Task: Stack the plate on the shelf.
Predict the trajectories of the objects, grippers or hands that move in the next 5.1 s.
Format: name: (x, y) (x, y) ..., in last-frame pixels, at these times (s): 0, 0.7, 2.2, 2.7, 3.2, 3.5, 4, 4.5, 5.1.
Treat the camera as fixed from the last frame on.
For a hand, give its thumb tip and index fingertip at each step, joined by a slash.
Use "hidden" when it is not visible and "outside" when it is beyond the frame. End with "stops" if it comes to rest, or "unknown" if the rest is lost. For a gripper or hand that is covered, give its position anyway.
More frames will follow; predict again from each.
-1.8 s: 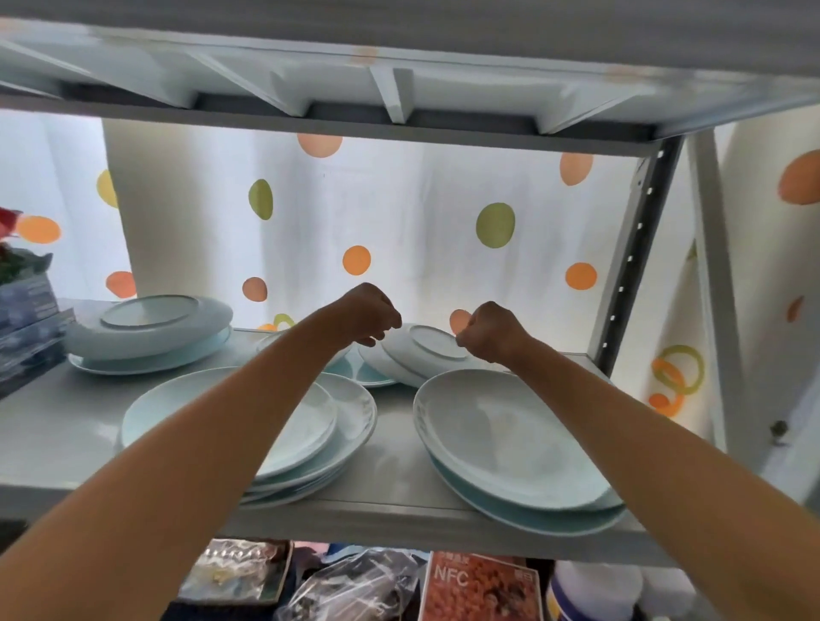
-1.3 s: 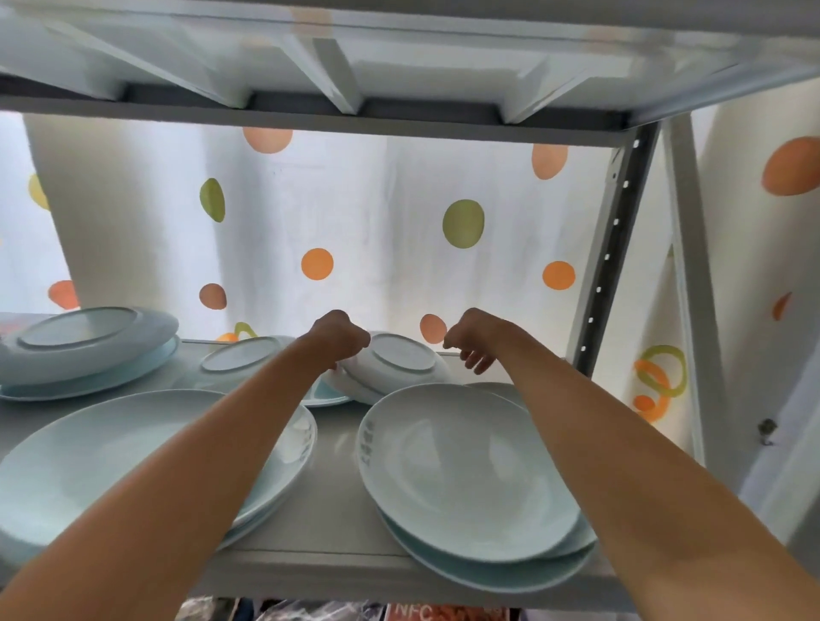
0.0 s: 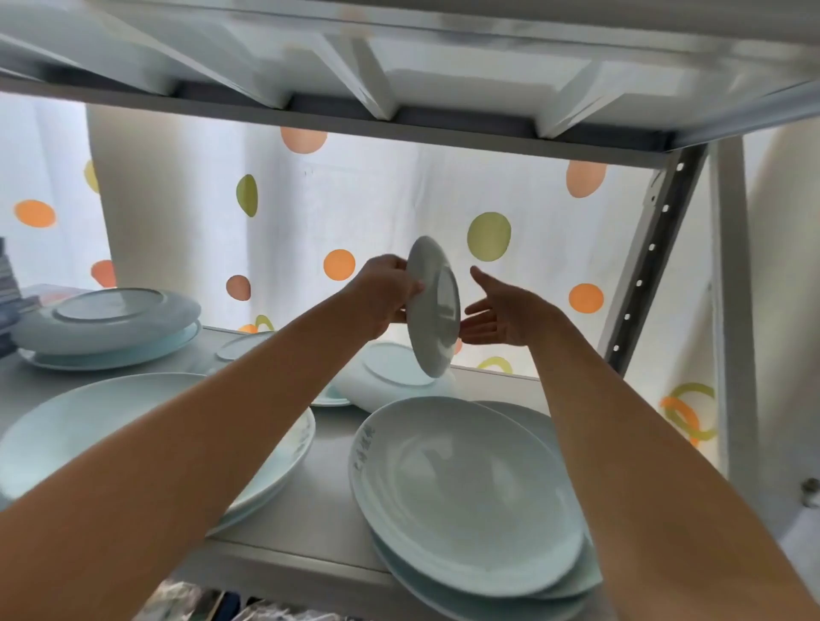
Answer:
pale blue ceramic plate: (433, 307) (325, 288) (250, 431) stops
pale blue ceramic plate: (391, 374) (391, 374) (391, 374) (391, 374) (388, 374) (398, 368) (429, 329) (494, 291) (490, 387)
left hand: (418, 289)/(422, 279) (241, 263)/(269, 264) (176, 335)/(185, 336) (345, 332)/(349, 331) (345, 364)/(335, 350) (352, 364)/(337, 365) (410, 299)/(409, 296) (455, 275)/(466, 270) (396, 366)/(392, 359)
right hand: (464, 270)/(461, 317) (370, 279)/(360, 284) (318, 358)/(330, 360) (418, 344)/(427, 327) (408, 381)/(440, 363) (413, 373)/(448, 364) (454, 319)/(461, 338) (541, 269)/(509, 308) (553, 364)/(538, 352)

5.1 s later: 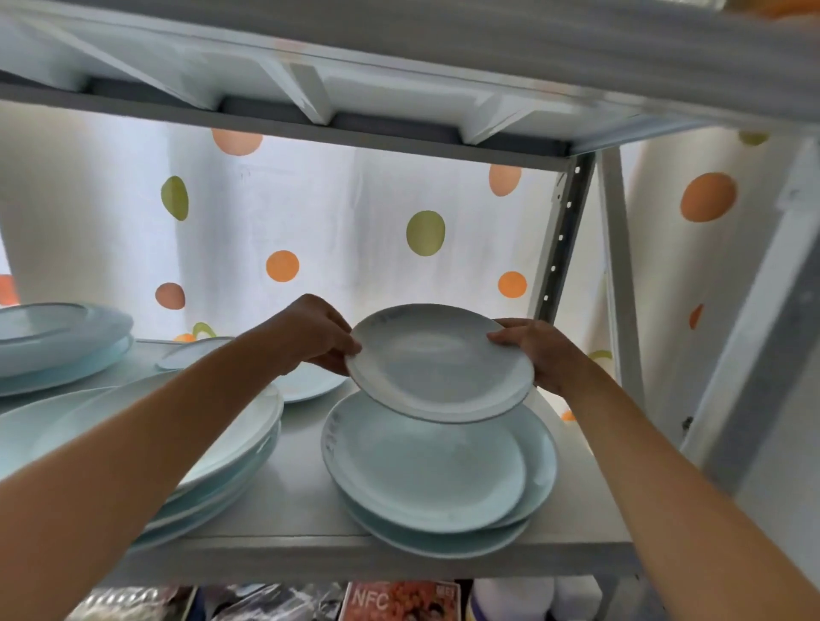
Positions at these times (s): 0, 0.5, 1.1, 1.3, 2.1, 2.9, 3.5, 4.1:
pale blue ceramic plate: (439, 362) (459, 419) stops
pale blue ceramic plate: (195, 357) (195, 357) (195, 357) (195, 357) (195, 357) (190, 359) (157, 295) (53, 322)
left hand: (354, 355)/(349, 349) (379, 409)/(367, 398) (362, 375)/(352, 372) (336, 358)/(327, 357) (102, 327)/(105, 343) (134, 335)/(145, 362) (103, 294)/(125, 312) outside/(12, 320)
right hand: (489, 341)/(476, 332) (508, 380)/(501, 378) (493, 354)/(497, 363) (455, 342)/(457, 349) (245, 324)/(257, 329) (247, 359)/(257, 361) (213, 298)/(208, 287) (186, 334)/(163, 319)

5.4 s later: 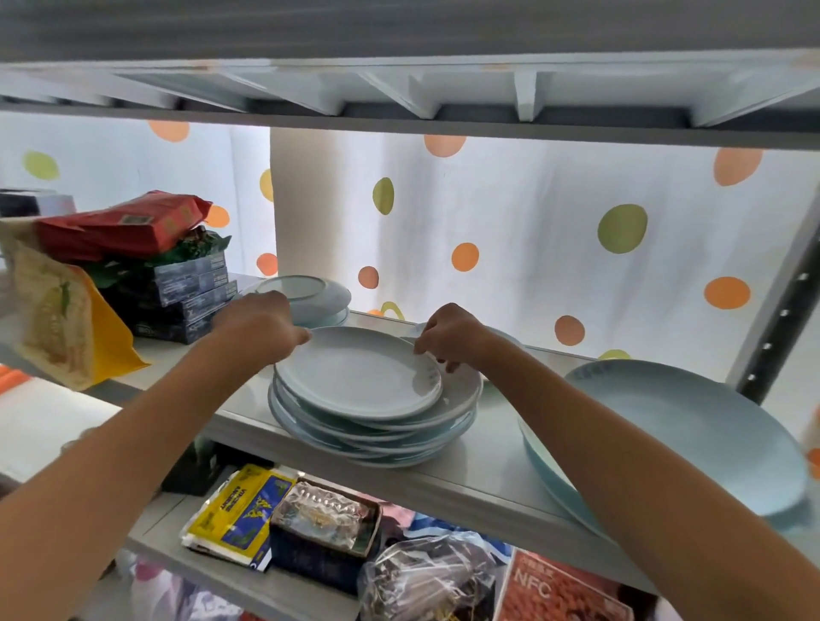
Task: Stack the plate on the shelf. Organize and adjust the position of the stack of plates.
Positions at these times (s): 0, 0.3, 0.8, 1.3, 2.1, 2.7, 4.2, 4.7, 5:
pale blue ceramic plate: (359, 371) (383, 395) stops
pale blue ceramic plate: (502, 342) (502, 342) (502, 342) (460, 338) (556, 289) (616, 395) (613, 459) stops
left hand: (310, 327)/(281, 324) (370, 306)/(359, 307) (443, 296)/(434, 300) (426, 300)/(422, 297) (477, 278)/(470, 277) (526, 364)/(514, 363) (352, 277)/(350, 284) (258, 275)/(265, 280) (236, 285)/(234, 288)
right hand: (417, 351)/(426, 351) (455, 324)/(461, 332) (509, 329)/(511, 332) (519, 346)/(518, 351) (642, 304)/(640, 300) (724, 422)/(741, 434) (424, 285)/(425, 302) (348, 271)/(355, 287) (347, 270)/(354, 281)

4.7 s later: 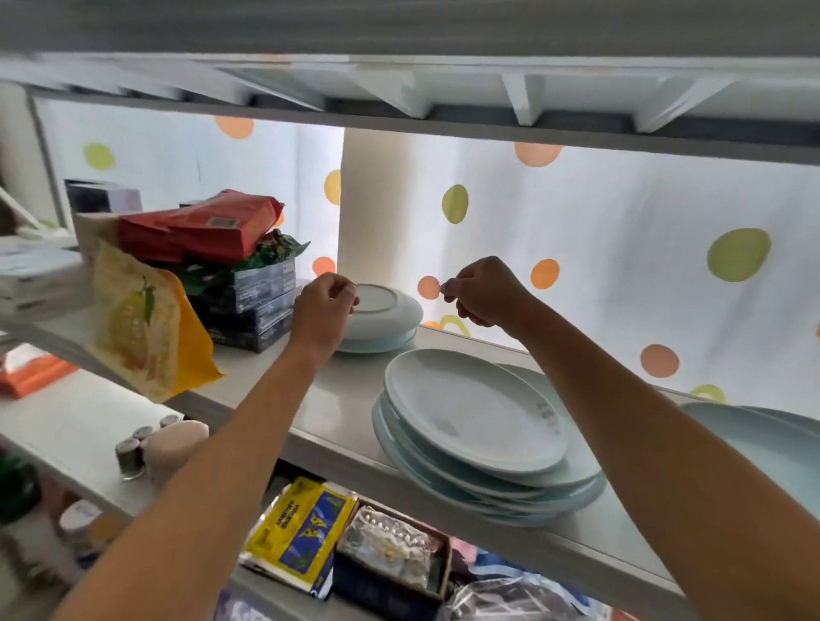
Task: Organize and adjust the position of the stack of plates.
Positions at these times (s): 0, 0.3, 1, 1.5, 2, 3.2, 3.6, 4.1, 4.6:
pale blue ceramic plate: (374, 311) (374, 311) (362, 313) (387, 285) (521, 274) (796, 427) (787, 461) (794, 476) (793, 453)
left hand: (349, 289)/(354, 294) (316, 296)/(311, 298) (316, 307)/(298, 323) (344, 271)/(322, 289) (484, 268)/(488, 259) (703, 401)/(693, 381) (697, 416)/(694, 399) (712, 427)/(695, 401) (697, 356)/(684, 347)
right hand: (449, 291)/(454, 308) (437, 286)/(440, 298) (393, 305)/(419, 319) (426, 285)/(446, 294) (613, 254)/(593, 311) outside outside outside outside

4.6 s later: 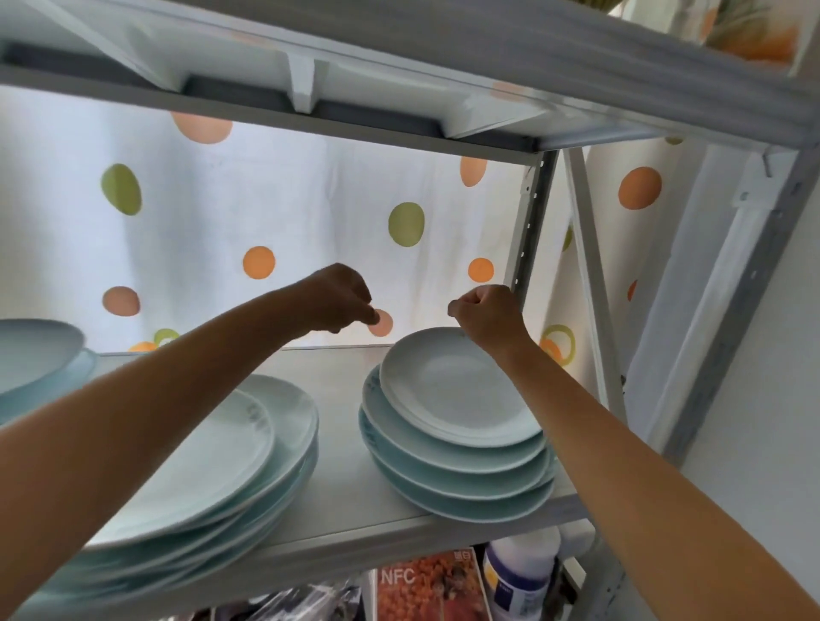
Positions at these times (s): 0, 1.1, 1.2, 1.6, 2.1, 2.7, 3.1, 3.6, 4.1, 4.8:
pale blue ceramic plate: (28, 355) (28, 355) (28, 355) outside (7, 320) (179, 329) (203, 391) (216, 415) (211, 416) (210, 430)
left hand: (374, 319)/(366, 312) outside outside outside outside (42, 319)/(46, 324) (70, 388)/(36, 412) (95, 432)/(50, 457) (117, 384)/(97, 397) (98, 338)/(86, 351)
right hand: (456, 309)/(461, 323) (66, 327)/(79, 333) (66, 338)/(96, 355) (68, 353)/(56, 363) (105, 319)/(98, 322) (265, 326)/(268, 333) (297, 368)/(302, 377) (309, 378)/(313, 388) (290, 351)/(312, 355) (263, 328)/(276, 326)

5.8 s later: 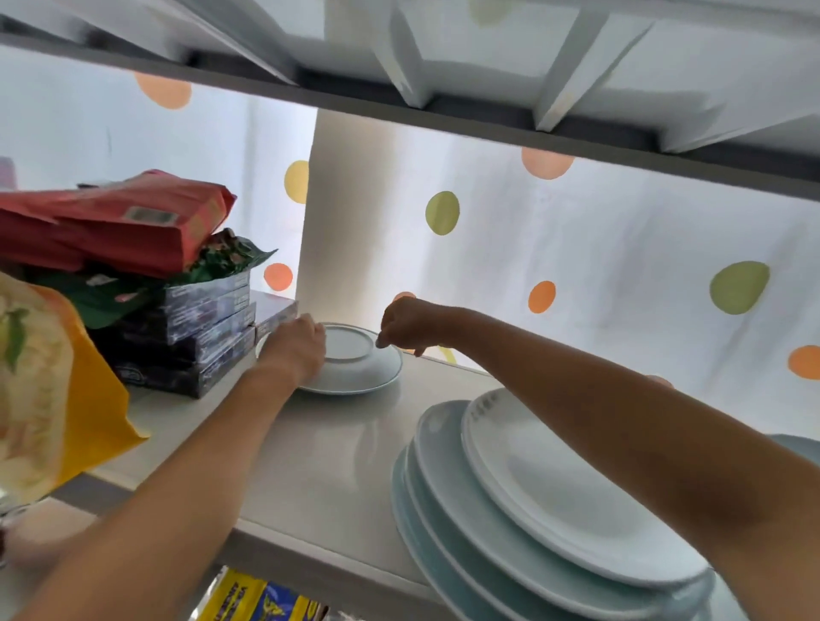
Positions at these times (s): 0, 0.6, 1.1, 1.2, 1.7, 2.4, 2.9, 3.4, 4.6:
pale blue ceramic plate: (343, 352) (365, 355) (372, 344) (381, 334) (489, 288) (528, 340) (513, 402) (507, 454) (505, 457)
left hand: (314, 322)/(309, 330) (325, 331)/(323, 347) (329, 329)/(327, 349) (335, 323)/(331, 343) (382, 240)/(394, 281) (436, 322)/(423, 317) (439, 359)/(411, 373) (448, 426)/(400, 444) (315, 398)/(338, 359)
right hand: (376, 343)/(390, 345) (401, 353)/(425, 361) (414, 336)/(412, 339) (415, 322)/(414, 321) (517, 341)/(528, 319) (618, 359)/(607, 347) (598, 412)/(593, 414) (588, 432)/(593, 435) (506, 331)/(504, 342)

